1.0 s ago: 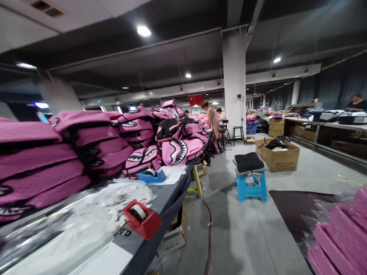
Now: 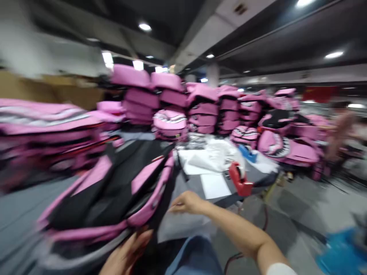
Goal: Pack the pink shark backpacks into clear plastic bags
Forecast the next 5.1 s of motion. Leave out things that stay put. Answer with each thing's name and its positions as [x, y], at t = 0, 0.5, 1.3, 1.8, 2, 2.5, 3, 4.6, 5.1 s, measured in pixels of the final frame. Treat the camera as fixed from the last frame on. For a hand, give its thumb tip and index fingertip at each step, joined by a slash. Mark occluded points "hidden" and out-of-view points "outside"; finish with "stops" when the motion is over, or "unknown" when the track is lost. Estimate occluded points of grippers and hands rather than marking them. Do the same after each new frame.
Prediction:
pink shark backpack: hidden [122, 186] [120, 185] [113, 187] [110, 189] [107, 192] [112, 189] hidden hidden
white translucent wrapping sheet: [181, 218] [159, 232] [137, 236] [148, 234] [131, 242] [126, 246] [134, 248] hidden hidden
right hand: [164, 216]/[168, 219] [141, 218]/[154, 220] [137, 226]/[148, 224] [133, 215]/[142, 218] [117, 228]/[131, 231] [130, 236]/[125, 237] [131, 226]/[132, 231] [233, 176]/[234, 179] [243, 174]/[247, 179]

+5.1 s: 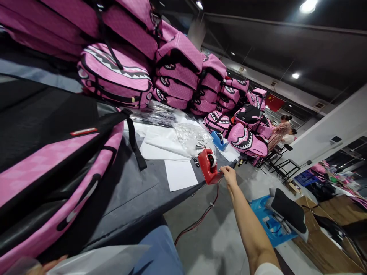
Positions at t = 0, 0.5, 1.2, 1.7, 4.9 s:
pink shark backpack: hidden outside outside outside [6, 163]
white translucent wrapping sheet: hidden [100, 266] outside outside hidden
right hand: [220, 166]/[222, 171] [139, 206]/[146, 212] [48, 251]/[51, 257] [33, 260]/[45, 257] unknown

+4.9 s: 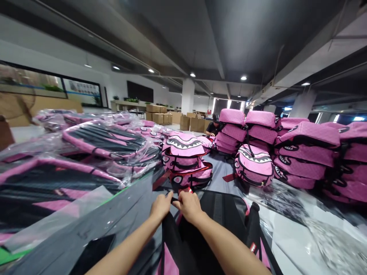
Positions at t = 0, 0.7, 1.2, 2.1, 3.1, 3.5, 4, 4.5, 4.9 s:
pink shark backpack: [215, 237] [204, 245] [218, 254] [217, 243] [216, 249] [219, 251] [221, 269] [222, 249] [222, 254]
right hand: [173, 204]/[178, 201] [184, 190]/[181, 187] outside [256, 205]/[255, 198] [265, 218]/[266, 217] [267, 201]/[273, 203] [240, 178]/[243, 182] [229, 202]/[232, 193] [232, 211]/[236, 203]

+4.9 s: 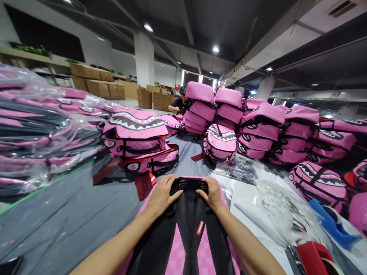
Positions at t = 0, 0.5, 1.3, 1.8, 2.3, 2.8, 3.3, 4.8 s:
pink shark backpack: [186, 229] [182, 270] [180, 231] [172, 257] [175, 242] [170, 252] [180, 249] [182, 226]
left hand: [182, 190]/[179, 179] [184, 207]/[178, 202] [192, 207]/[189, 192] [181, 191]/[182, 182] outside [186, 218]/[189, 199] [191, 245]/[194, 217] [195, 214]/[198, 199]
right hand: [198, 190]/[201, 182] [199, 205]/[199, 198] [201, 183]/[201, 176] [168, 269]/[165, 243] [193, 220]/[184, 216] outside [200, 207]/[202, 194] [228, 173]/[227, 178]

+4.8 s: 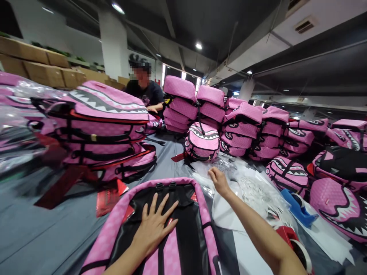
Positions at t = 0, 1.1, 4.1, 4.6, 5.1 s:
pink shark backpack: [158, 233] [160, 274] stops
clear plastic bag: [210, 174] [185, 233] [164, 264] [156, 252] [154, 255]
left hand: [174, 217]/[178, 201] [154, 246]/[154, 218] [158, 198]/[157, 190] unknown
right hand: [209, 171]/[209, 176] [195, 208]/[191, 219] unknown

